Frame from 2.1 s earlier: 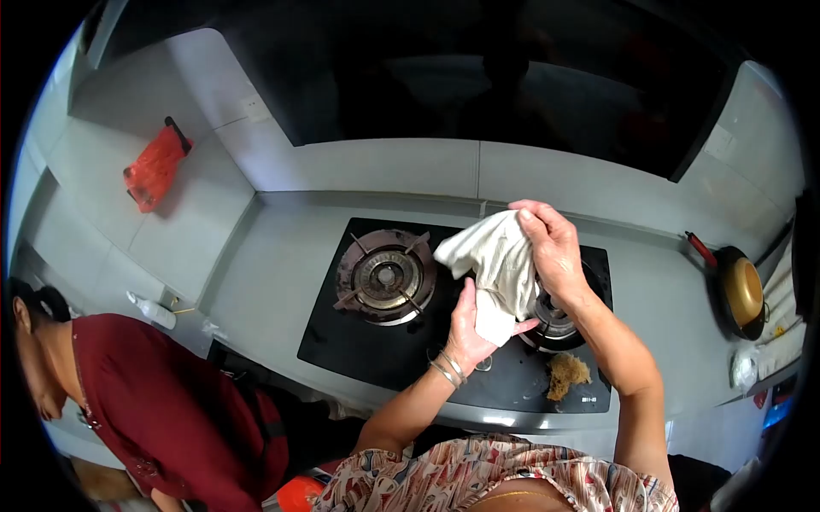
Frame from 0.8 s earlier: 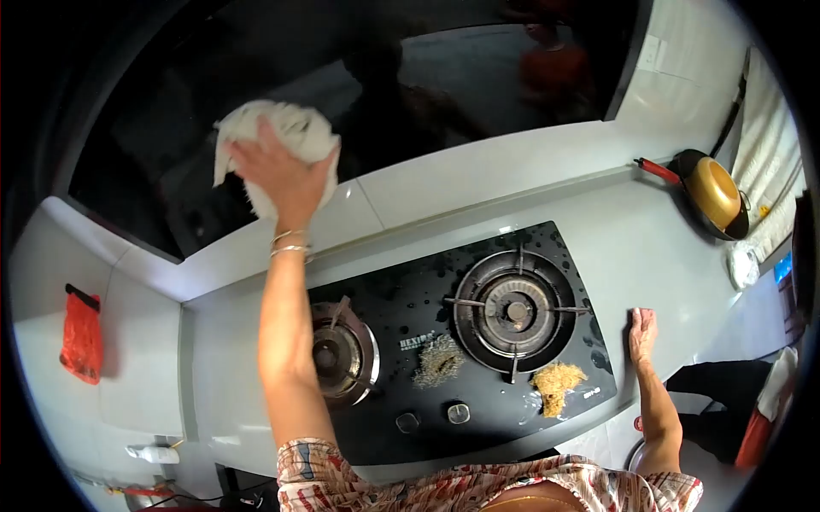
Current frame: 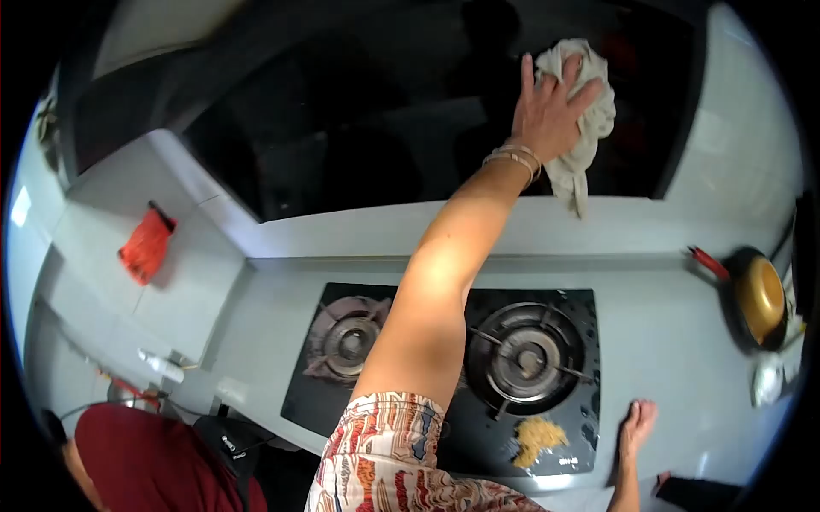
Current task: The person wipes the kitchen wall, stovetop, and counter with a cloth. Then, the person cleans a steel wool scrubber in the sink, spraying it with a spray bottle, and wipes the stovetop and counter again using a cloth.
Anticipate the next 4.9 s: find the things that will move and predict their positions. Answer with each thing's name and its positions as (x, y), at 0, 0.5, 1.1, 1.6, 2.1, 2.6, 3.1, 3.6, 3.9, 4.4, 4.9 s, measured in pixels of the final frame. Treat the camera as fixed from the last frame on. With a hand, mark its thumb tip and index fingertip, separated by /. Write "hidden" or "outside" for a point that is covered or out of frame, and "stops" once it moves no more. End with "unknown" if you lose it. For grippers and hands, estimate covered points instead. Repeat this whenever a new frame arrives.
white cloth: (579, 109) (332, 108) (257, 123) (289, 202) (269, 130) (509, 33) (624, 77) (621, 177) (592, 290) (440, 377) (367, 371)
left hand: (572, 115)/(598, 88) (331, 77)/(288, 49) (249, 119)/(237, 118) (289, 193)/(264, 189) (272, 102)/(255, 103) (533, 12)/outside (631, 60)/(650, 23) (611, 200)/(632, 188) (597, 269)/(570, 230) (409, 352)/(423, 341) (343, 362)/(362, 341)
right hand: (638, 405)/(637, 407) (622, 400)/(631, 398) (635, 399)/(638, 404) (633, 401)/(637, 404) (629, 402)/(634, 404) (628, 403)/(631, 406) (626, 405)/(627, 408) (627, 408)/(626, 411) (622, 400)/(623, 397) (629, 435)/(633, 429) (608, 368)/(613, 366)

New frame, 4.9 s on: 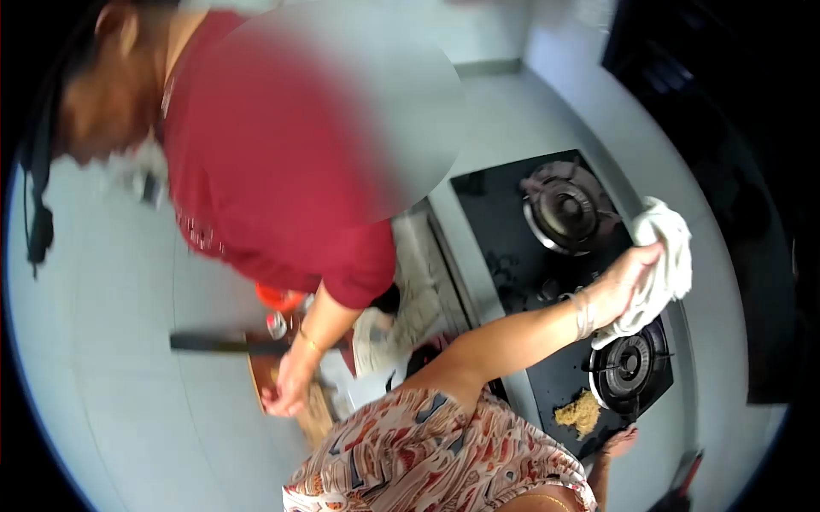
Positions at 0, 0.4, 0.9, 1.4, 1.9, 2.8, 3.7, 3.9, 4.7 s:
white cloth: (659, 266) (673, 274) (665, 192) (645, 62) (771, 194) (746, 99) outside outside (633, 11)
left hand: (659, 242)/(676, 247) (669, 240)/(686, 249) (667, 157)/(679, 165) (657, 52)/(646, 36) (771, 225)/(792, 204) (737, 105)/(755, 89) outside outside (626, 15)/(646, 18)

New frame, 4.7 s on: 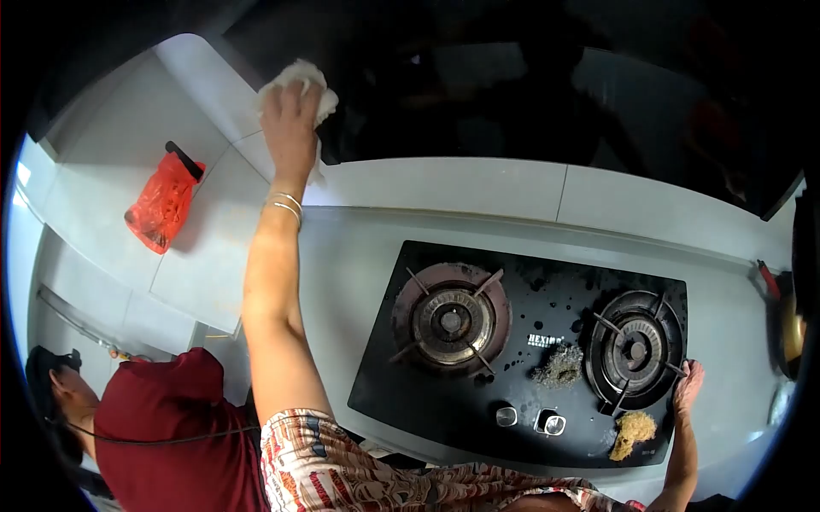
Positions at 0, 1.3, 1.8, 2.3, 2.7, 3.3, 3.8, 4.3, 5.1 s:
white cloth: (302, 95) (252, 87) (351, 175) (362, 168) (511, 172) (717, 216) (756, 239) (765, 341) (749, 315)
left hand: (302, 108)/(318, 83) (234, 53)/(222, 51) (330, 154)/(332, 146) (344, 146)/(352, 135) (484, 140)/(500, 129) (716, 186)/(718, 180) (758, 216)/(758, 213) (767, 339)/(770, 304) (725, 360)/(732, 324)
right hand: (687, 364)/(688, 367) (688, 365)/(689, 366) (687, 369)/(688, 366) (686, 367)/(687, 364) (685, 365)/(687, 365) (685, 368)/(689, 366) (687, 368)/(693, 365) (706, 380)/(710, 367) (747, 360)/(759, 336)

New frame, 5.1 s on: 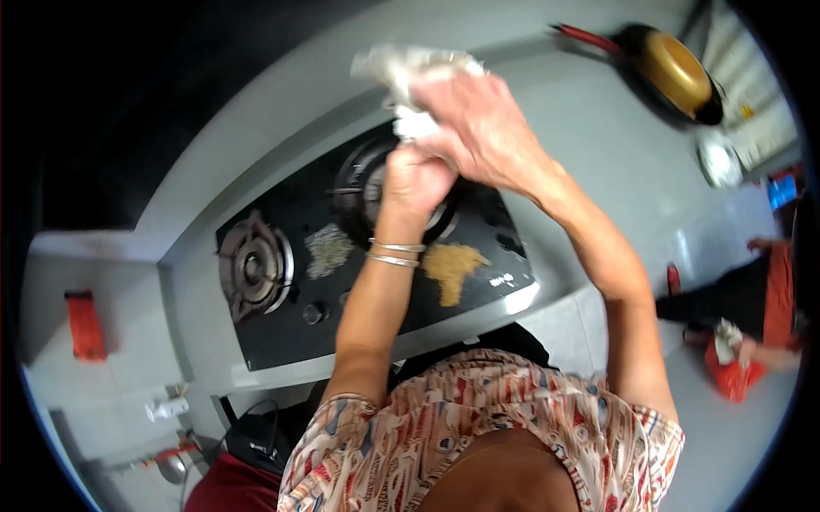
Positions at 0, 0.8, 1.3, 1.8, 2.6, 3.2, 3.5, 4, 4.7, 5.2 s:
white cloth: (413, 79) (519, 171) (520, 169) (484, 4) outside (253, 46) (174, 138) (227, 156) (183, 257) (117, 213)
left hand: (434, 145)/(438, 102) (156, 155)/(168, 133) (261, 61)/(306, 41) (304, 253)/(325, 241) (325, 260)/(344, 247) (299, 288)/(315, 275) (267, 293)/(289, 276) (237, 252)/(268, 231) (166, 265)/(173, 240) (116, 211)/(110, 222)
right hand: (445, 126)/(439, 87) (525, 207)/(519, 174) (531, 190)/(527, 162) outside outside (269, 77)/(244, 45) (183, 150)/(171, 137) (222, 106)/(207, 130) (275, 194)/(272, 178) (514, 194)/(521, 179)

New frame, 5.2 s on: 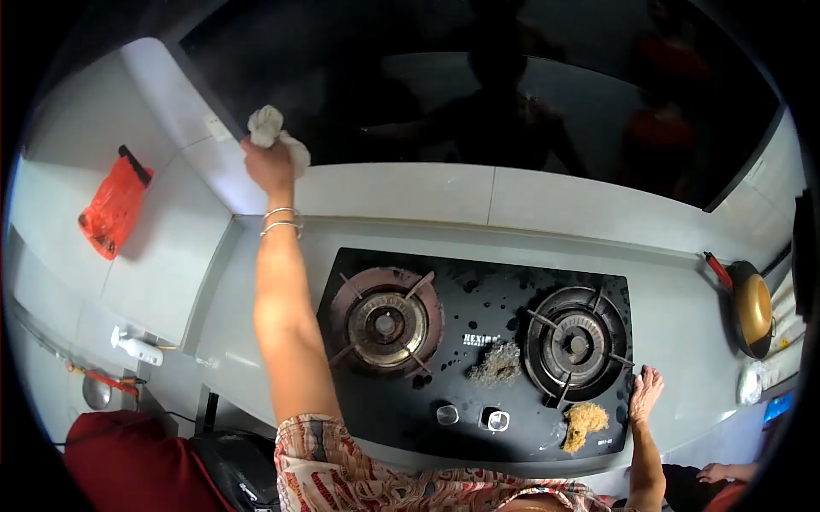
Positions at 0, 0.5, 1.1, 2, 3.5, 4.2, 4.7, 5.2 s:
white cloth: (275, 137) (477, 57) (266, 130) (703, 107) (260, 46) (724, 95) (700, 183) (720, 175)
left hand: (276, 134)/(258, 136) (472, 98)/(465, 51) (255, 108)/(254, 125) (693, 128)/(705, 91) (257, 33)/(234, 27) (711, 114)/(726, 82) (689, 187)/(715, 185) (710, 182)/(724, 169)

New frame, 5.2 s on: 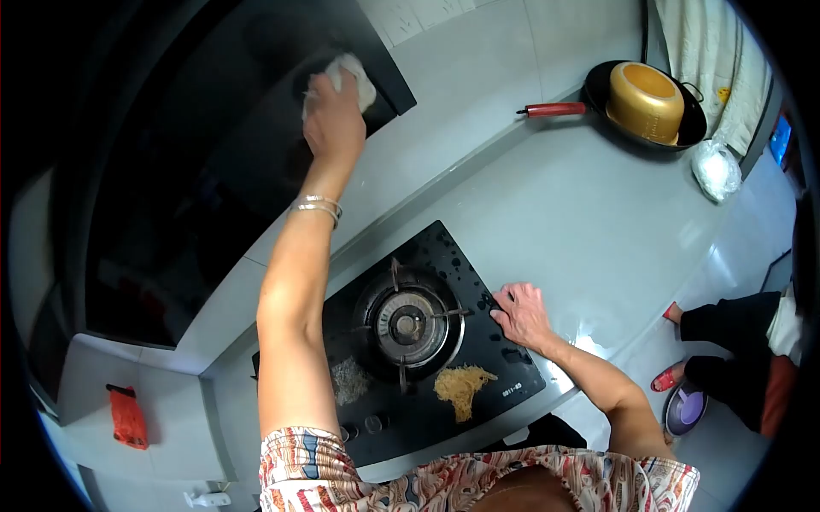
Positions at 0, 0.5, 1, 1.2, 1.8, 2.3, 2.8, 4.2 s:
white cloth: (348, 83) (358, 94) (316, 126) (289, 146) (261, 154) (228, 203) (258, 182) (298, 149)
left hand: (345, 104)/(347, 71) (351, 109)/(358, 71) (317, 139)/(335, 125) (292, 159)/(309, 151) (247, 165)/(269, 135) (220, 224)/(225, 188) (249, 203)/(260, 163) (291, 173)/(298, 132)

